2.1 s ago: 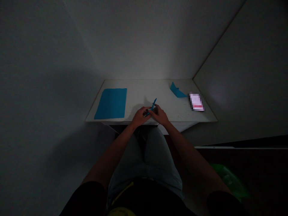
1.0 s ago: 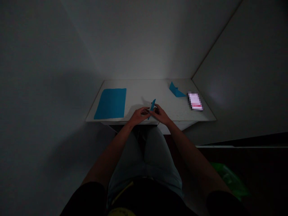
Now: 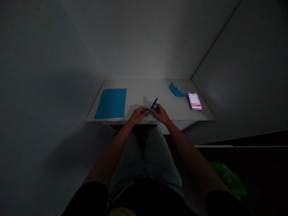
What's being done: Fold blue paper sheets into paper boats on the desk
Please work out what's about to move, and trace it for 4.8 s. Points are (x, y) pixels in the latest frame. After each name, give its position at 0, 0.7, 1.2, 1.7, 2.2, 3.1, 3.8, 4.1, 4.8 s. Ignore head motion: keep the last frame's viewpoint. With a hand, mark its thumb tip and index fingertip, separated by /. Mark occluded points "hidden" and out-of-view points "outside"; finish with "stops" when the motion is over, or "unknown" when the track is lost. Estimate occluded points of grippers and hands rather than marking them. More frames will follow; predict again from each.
blue paper boat: (153, 106) (149, 107) (149, 110) (149, 104) (149, 106) (172, 97) stops
blue paper sheet: (111, 103) (111, 103) (111, 103) (111, 103) (111, 103) (111, 103) (131, 109) (132, 105) (151, 107)
left hand: (149, 111)/(149, 111) (146, 107)/(145, 109) (147, 107)/(146, 111) (139, 102)/(138, 106) (146, 107)/(143, 107) (124, 118)/(120, 111) (127, 112)/(127, 110) (128, 86)/(127, 84) (141, 105)/(139, 104)
right hand: (150, 110)/(152, 104) (155, 107)/(154, 108) (152, 108)/(153, 111) (160, 103)/(161, 106) (155, 107)/(160, 105) (176, 101)/(179, 99) (145, 116)/(145, 99) (150, 109)/(153, 108) (161, 105)/(161, 103)

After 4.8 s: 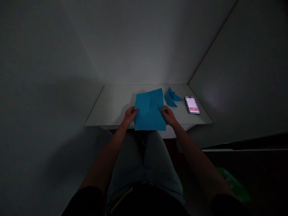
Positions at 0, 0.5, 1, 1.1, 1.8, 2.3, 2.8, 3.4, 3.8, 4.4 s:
blue paper sheet: (150, 111) (151, 118) (147, 118) (147, 117) (146, 117) (147, 117) (146, 120) (147, 114) (147, 121) (147, 123)
left hand: (140, 109)/(138, 108) (135, 109)/(138, 111) (139, 113)/(135, 105) (139, 112)/(135, 105) (144, 125)/(144, 119) (139, 119)/(143, 114) (140, 128)/(141, 121) (138, 111)/(136, 109) (138, 118)/(138, 118) (135, 125)/(138, 123)
right hand: (160, 109)/(160, 108) (166, 108)/(162, 111) (156, 113)/(158, 109) (156, 112)/(157, 110) (151, 123)/(149, 117) (154, 117)/(151, 113) (155, 128)/(152, 120) (157, 111)/(158, 109) (158, 120)/(154, 118) (158, 122)/(157, 121)

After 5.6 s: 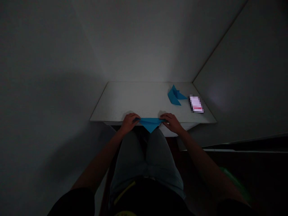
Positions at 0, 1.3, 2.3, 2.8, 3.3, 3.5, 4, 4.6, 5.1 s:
blue paper sheet: (150, 124) (152, 108) (151, 108) (147, 107) (148, 107) (145, 108) (147, 110) (150, 115) (151, 115)
left hand: (139, 120)/(140, 119) (145, 112)/(143, 112) (144, 114)/(142, 115) (143, 110)/(143, 108) (143, 114)/(144, 111) (140, 111)/(139, 108) (140, 112)/(142, 109) (144, 112)/(145, 107) (146, 118)/(147, 117)
right hand: (162, 122)/(159, 119) (160, 110)/(161, 106) (157, 106)/(156, 101) (153, 109)/(152, 100) (147, 107)/(147, 102) (147, 108)/(146, 101) (154, 111)/(149, 108) (156, 113)/(153, 110) (158, 118)/(156, 117)

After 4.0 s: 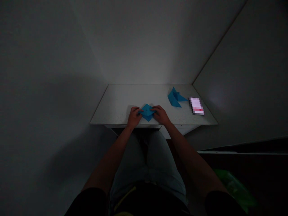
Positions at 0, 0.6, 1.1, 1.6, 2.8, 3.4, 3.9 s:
blue paper sheet: (147, 112) (151, 117) (151, 118) (153, 114) (155, 112) (155, 111) (152, 111)
left hand: (140, 114)/(143, 111) (144, 114)/(145, 110) (146, 121)/(148, 120) (147, 113)/(147, 113) (154, 117)/(153, 111) (154, 116)/(153, 111) (148, 112)/(150, 109)
right hand: (154, 113)/(150, 111) (157, 116)/(153, 112) (158, 121)/(156, 119) (160, 111)/(158, 110) (154, 112)/(153, 109) (155, 114)/(154, 108) (158, 112)/(155, 109)

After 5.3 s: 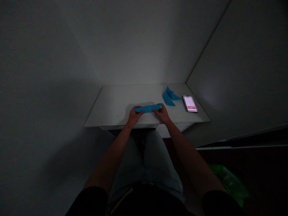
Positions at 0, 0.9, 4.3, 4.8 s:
blue paper sheet: (148, 109) (147, 110) (167, 96) (167, 96)
left hand: (145, 111)/(140, 108) (138, 106)/(138, 108) (141, 110)/(141, 111) (141, 110)/(141, 111)

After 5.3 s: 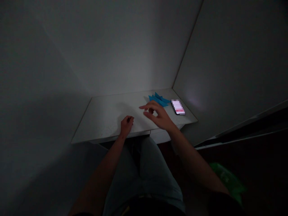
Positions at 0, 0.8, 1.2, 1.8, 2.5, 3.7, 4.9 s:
blue paper sheet: (154, 101) (137, 112) (133, 117) (135, 121) (134, 121) (132, 121) (136, 126)
left hand: (133, 118)/(133, 119) (134, 115)/(129, 112) (133, 117)/(129, 113) (134, 118)/(132, 115) (133, 116)/(133, 116) (130, 114)/(131, 114) (132, 115)/(135, 116)
right hand: (146, 113)/(142, 109) (142, 119)/(141, 118) (140, 124)/(138, 118) (139, 117)/(137, 117) (137, 121)/(138, 114) (135, 122)/(135, 114) (136, 121)/(135, 119)

